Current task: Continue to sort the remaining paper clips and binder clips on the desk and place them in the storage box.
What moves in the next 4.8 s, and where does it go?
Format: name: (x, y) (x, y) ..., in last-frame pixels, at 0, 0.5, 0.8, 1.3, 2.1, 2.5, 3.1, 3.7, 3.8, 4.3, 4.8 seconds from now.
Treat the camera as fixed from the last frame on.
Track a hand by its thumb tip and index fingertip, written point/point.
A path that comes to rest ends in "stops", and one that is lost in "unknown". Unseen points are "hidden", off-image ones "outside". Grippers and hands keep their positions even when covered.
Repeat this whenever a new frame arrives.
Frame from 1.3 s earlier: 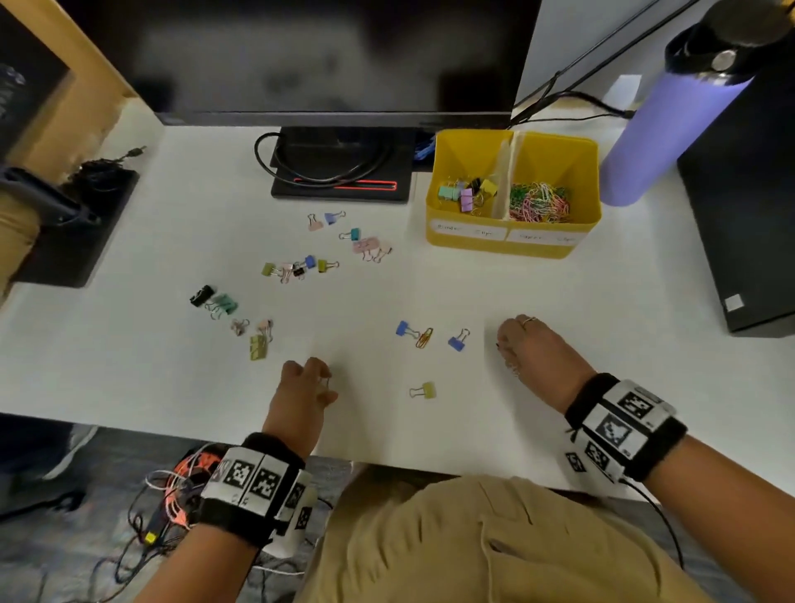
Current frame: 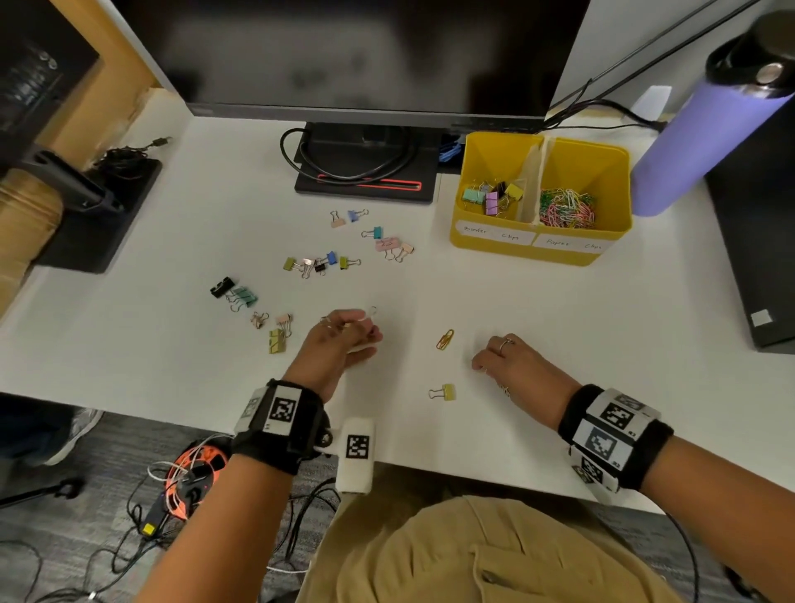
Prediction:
teal binder clip: (376, 233) (376, 233) (376, 233) (376, 233) (376, 233) (376, 233) (376, 233) (422, 210) (431, 206) (483, 180) hidden
left hand: (367, 321)/(370, 314) (270, 299)/(260, 310) (308, 346)/(262, 297) (319, 323)/(300, 308) (545, 94)/(512, 152) (365, 216)/(366, 213) (337, 294)/(305, 240) (333, 268)/(335, 261) (332, 267)/(332, 261) (426, 160)/(429, 177) (380, 207)/(387, 196)
right hand: (519, 387)/(482, 376) (477, 359)/(463, 344) (441, 366)/(454, 371) (432, 376)/(442, 392) (527, 150)/(517, 152) (427, 230)/(410, 223) (344, 282)/(338, 247) (387, 259)/(376, 254) (388, 261)/(380, 258) (458, 177)/(459, 174) (457, 217)/(441, 201)

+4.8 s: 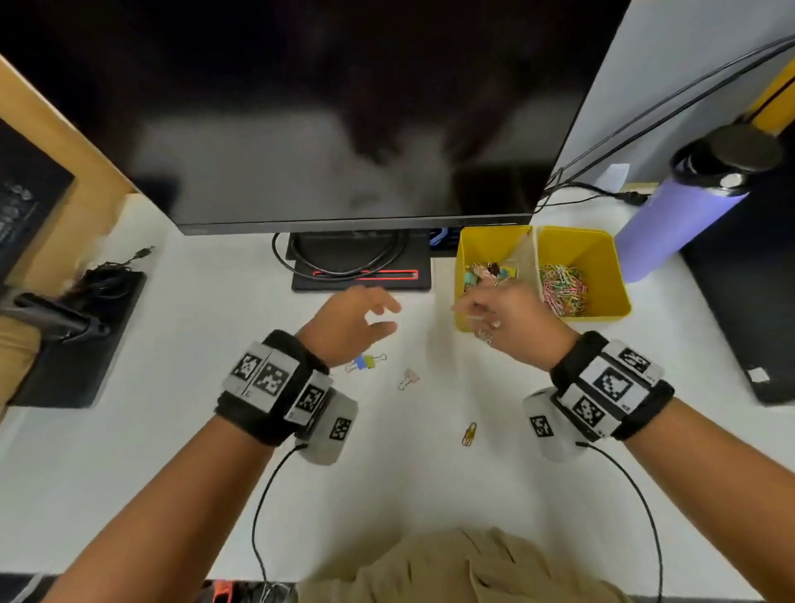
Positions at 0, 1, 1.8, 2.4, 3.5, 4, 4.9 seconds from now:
small blue binder clip: (359, 363) (354, 362) (374, 346) (383, 357) (398, 317) hidden hidden
olive yellow binder clip: (370, 361) (370, 361) (336, 353) hidden hidden (338, 294) (343, 306)
pale pink binder clip: (409, 378) (326, 421) hidden hidden hidden hidden hidden
peach binder clip: (339, 316) (339, 316) (339, 316) (339, 316) hidden (325, 305) hidden
left hand: (395, 321)/(398, 306) (343, 428)/(336, 397) (320, 338)/(327, 325) (346, 351)/(336, 344) (343, 317)/(332, 309) (308, 272)/(324, 291) (344, 316)/(337, 296)
right hand: (471, 322)/(452, 307) (362, 365)/(355, 341) (385, 348)/(377, 341) (405, 352)/(387, 345) (401, 294)/(404, 311) (385, 350)/(386, 327) (371, 297)/(364, 303)

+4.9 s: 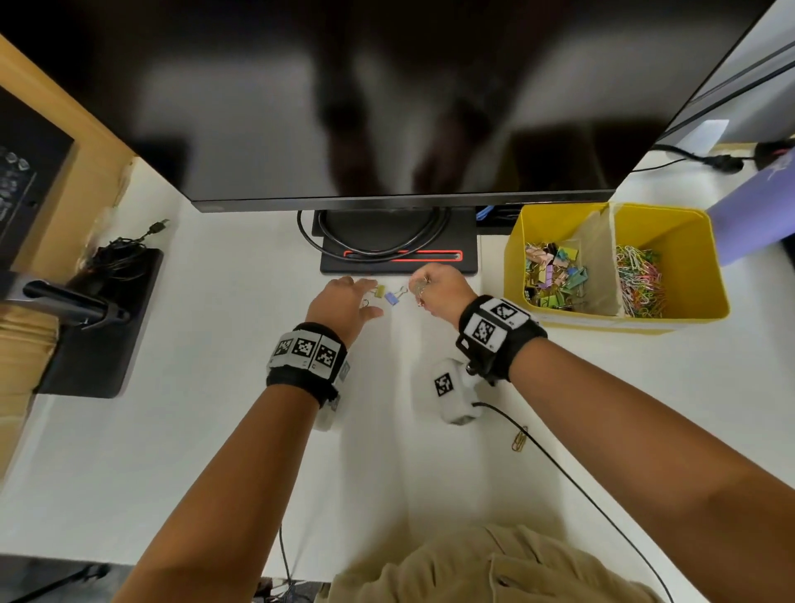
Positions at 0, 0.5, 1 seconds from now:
olive yellow binder clip: (378, 291) (378, 327) hidden
left hand: (379, 303)/(370, 280) (375, 326)/(360, 324) (601, 226)/(591, 250)
right hand: (411, 284)/(403, 291) (414, 328)/(424, 314) (578, 258)/(574, 227)

